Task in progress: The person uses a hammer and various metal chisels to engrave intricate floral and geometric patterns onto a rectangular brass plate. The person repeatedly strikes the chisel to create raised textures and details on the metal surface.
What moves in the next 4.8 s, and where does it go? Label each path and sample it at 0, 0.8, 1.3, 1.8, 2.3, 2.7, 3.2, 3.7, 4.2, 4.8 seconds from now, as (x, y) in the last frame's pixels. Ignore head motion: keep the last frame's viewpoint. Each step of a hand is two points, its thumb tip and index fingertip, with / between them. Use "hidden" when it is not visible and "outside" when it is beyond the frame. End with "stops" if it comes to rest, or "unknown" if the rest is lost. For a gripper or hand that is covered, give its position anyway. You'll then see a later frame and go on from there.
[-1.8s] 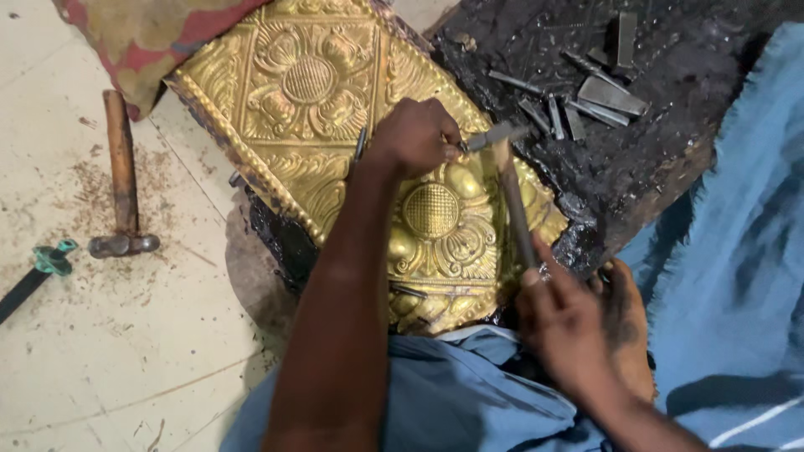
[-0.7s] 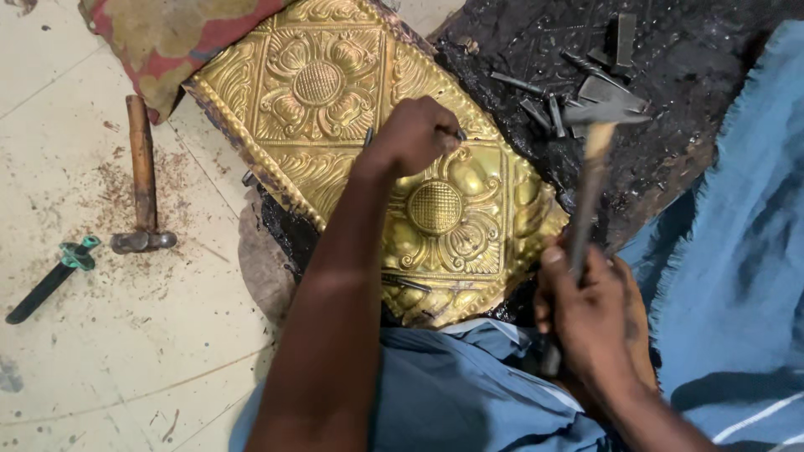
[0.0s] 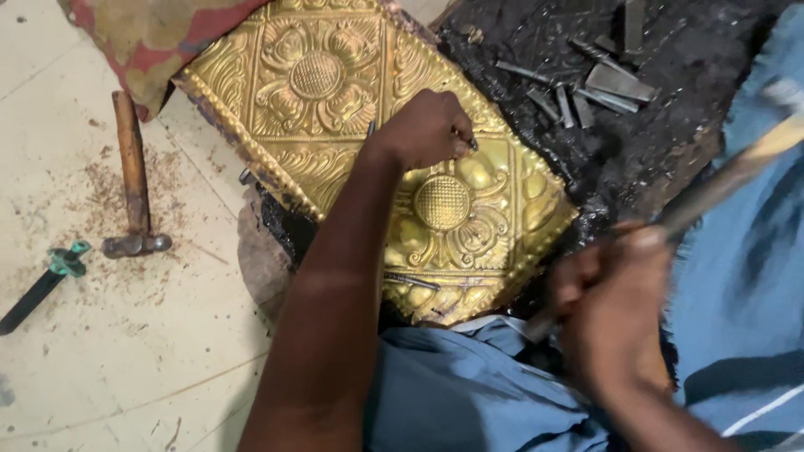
cross-peen hammer with dark handle: (703, 198) (512, 225) (585, 245) (526, 252) (561, 203) (540, 129) outside outside (411, 37) (455, 26)
small steel chisel: (470, 146) (467, 153) (472, 154) (474, 156) (372, 85) (389, 103) (374, 104) (369, 112) (362, 110) (378, 103)
left hand: (466, 153)/(469, 143) (463, 157)/(468, 151) (465, 166)/(467, 158) (464, 170)/(468, 159) (382, 89)/(371, 70) (400, 105)/(386, 98) (389, 107)/(329, 82) (383, 111)/(326, 103) (380, 105)/(320, 104) (393, 101)/(333, 80)
right hand: (626, 233)/(596, 236) (511, 261)/(508, 282) (544, 271)/(510, 305) (504, 278)/(484, 302) (553, 267)/(548, 260) (581, 195)/(585, 131) (492, 32)/outside outside (476, 25)/outside (498, 8)/outside

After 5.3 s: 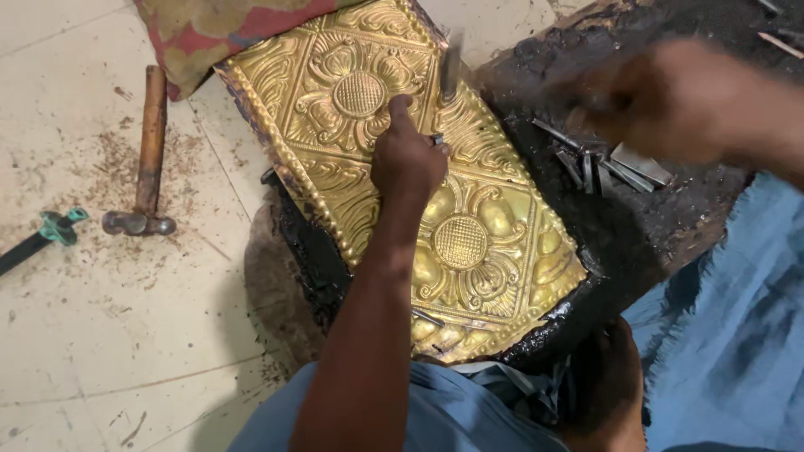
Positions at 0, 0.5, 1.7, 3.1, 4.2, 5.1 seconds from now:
cross-peen hammer with dark handle: (534, 94) hidden (571, 178) (628, 159) (660, 165) (664, 111)
small steel chisel: (435, 139) (449, 141) (459, 145) (468, 159) (472, 158) (459, 147)
left hand: (444, 147)/(406, 100) (451, 149)/(430, 101) (461, 147)/(461, 93) (452, 148)/(469, 112) (464, 157)/(474, 109) (448, 156)/(447, 116)
right hand: (594, 119)/(588, 92) (604, 129)/(594, 93) (627, 203)/(607, 178) (641, 220)/(627, 214) (610, 236)/(622, 198) (633, 163)/(627, 119)

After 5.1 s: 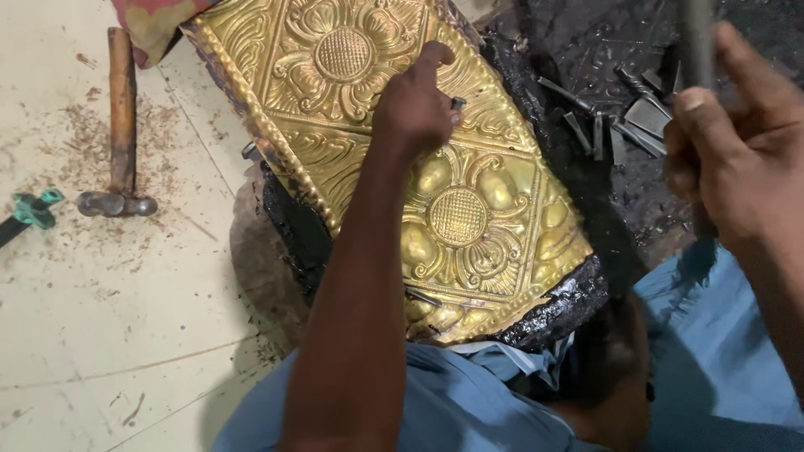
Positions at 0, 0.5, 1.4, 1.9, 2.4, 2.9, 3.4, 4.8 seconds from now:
cross-peen hammer with dark handle: (699, 56) (633, 139) (683, 134) (624, 148) (607, 182) (612, 170) (544, 197) (716, 202)
small steel chisel: (456, 104) (466, 110) (476, 118) (480, 115) (483, 126) (482, 117) (482, 121) (366, 175)
left hand: (444, 114)/(442, 67) (443, 101)/(471, 62) (467, 113)/(485, 74) (459, 104)/(488, 69) (456, 114)/(492, 74) (449, 104)/(493, 73) (454, 98)/(497, 73) (365, 169)/(360, 133)
right hand: (656, 121)/(653, 68) (664, 197)/(676, 148) (635, 217)/(638, 190) (620, 216)/(626, 175) (580, 228)/(602, 183) (596, 244)/(611, 203) (574, 245)/(591, 207) (643, 258)/(643, 235)

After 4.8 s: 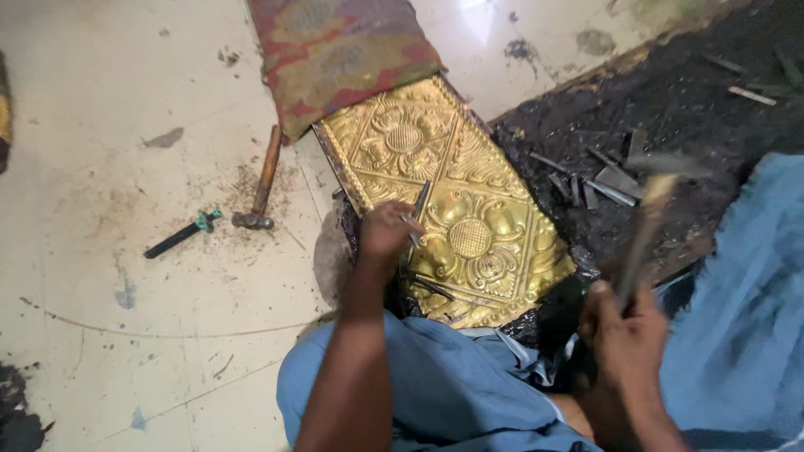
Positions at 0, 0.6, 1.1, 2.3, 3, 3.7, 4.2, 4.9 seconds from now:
cross-peen hammer with dark handle: (638, 249) (574, 338) (554, 248) (450, 58) (470, 43) (400, 90) (361, 114) (369, 182)
small steel chisel: (412, 231) (399, 198) (416, 179) (421, 176) (416, 175) (405, 176) (402, 187) (404, 193)
slim pointed steel chisel: (421, 201) (421, 201) (408, 168) stops
left hand: (412, 226)/(412, 203) (400, 190)/(398, 181) (419, 179)/(419, 170) (425, 185)/(392, 150) (422, 186)/(385, 159) (414, 186)/(370, 166) (412, 189)/(369, 176) (412, 192)/(366, 184)
right hand: (596, 286)/(599, 275) (581, 385)/(582, 365) (585, 312)/(590, 277) (501, 98)/(493, 93) (489, 81)/(494, 85) (443, 122)/(428, 97) (411, 150)/(381, 132) (444, 208)/(398, 180)

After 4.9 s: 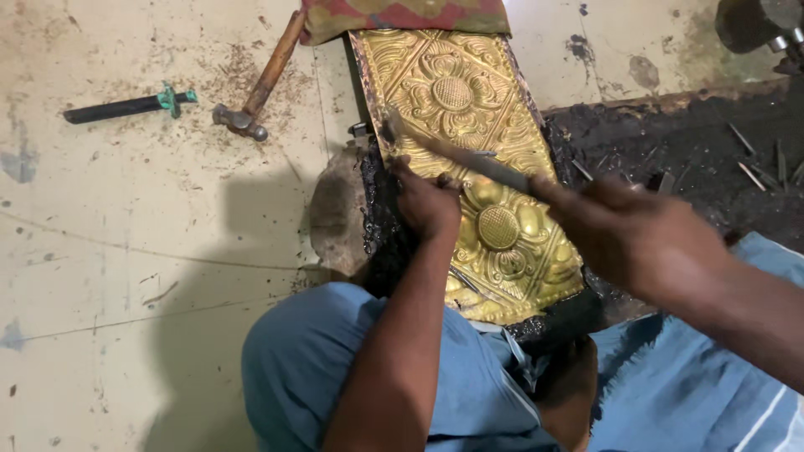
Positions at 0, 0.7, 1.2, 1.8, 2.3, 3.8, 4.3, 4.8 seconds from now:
cross-peen hammer with dark handle: (484, 166) (577, 173) (520, 195) (526, 213) (520, 202) (536, 229) (538, 269) (549, 174)
small steel chisel: (443, 181) (432, 173) (450, 177) (447, 186) (450, 191) (462, 206) (461, 219) (438, 171)
left hand: (452, 182)/(405, 158) (436, 176)/(429, 151) (451, 184)/(447, 157) (457, 187)/(433, 157) (459, 190)/(433, 160) (464, 205)/(450, 173) (464, 204)/(446, 185) (446, 178)/(429, 156)
right hand: (565, 220)/(529, 175) (612, 274)/(616, 203) (589, 261)/(563, 210) (570, 242)/(540, 212) (593, 270)/(549, 218) (598, 295)/(561, 242) (599, 302)/(564, 278) (594, 251)/(591, 196)

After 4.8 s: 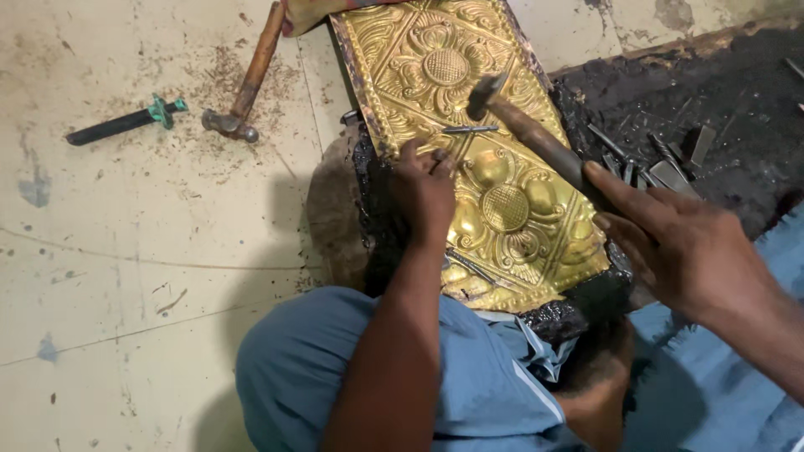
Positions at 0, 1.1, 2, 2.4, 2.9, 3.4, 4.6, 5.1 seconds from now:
cross-peen hammer with dark handle: (553, 153) (485, 121) (517, 98) (527, 153) (500, 185) (604, 273) (517, 257) (511, 273)
small steel chisel: (438, 156) (440, 162) (444, 156) (441, 166) (434, 175) (427, 160) (473, 187) (477, 183)
left hand: (448, 162)/(427, 140) (450, 166)/(401, 133) (446, 169)/(401, 132) (441, 171)/(411, 140) (443, 164)/(404, 127) (434, 149)/(425, 126) (473, 188)/(483, 178) (474, 179)/(481, 171)
right hand: (609, 239)/(603, 176) (581, 186)/(528, 125) (625, 194)/(590, 145) (585, 245)/(553, 190) (593, 242)/(544, 198) (615, 335)/(630, 302) (550, 303)/(554, 266) (557, 310)/(560, 278)

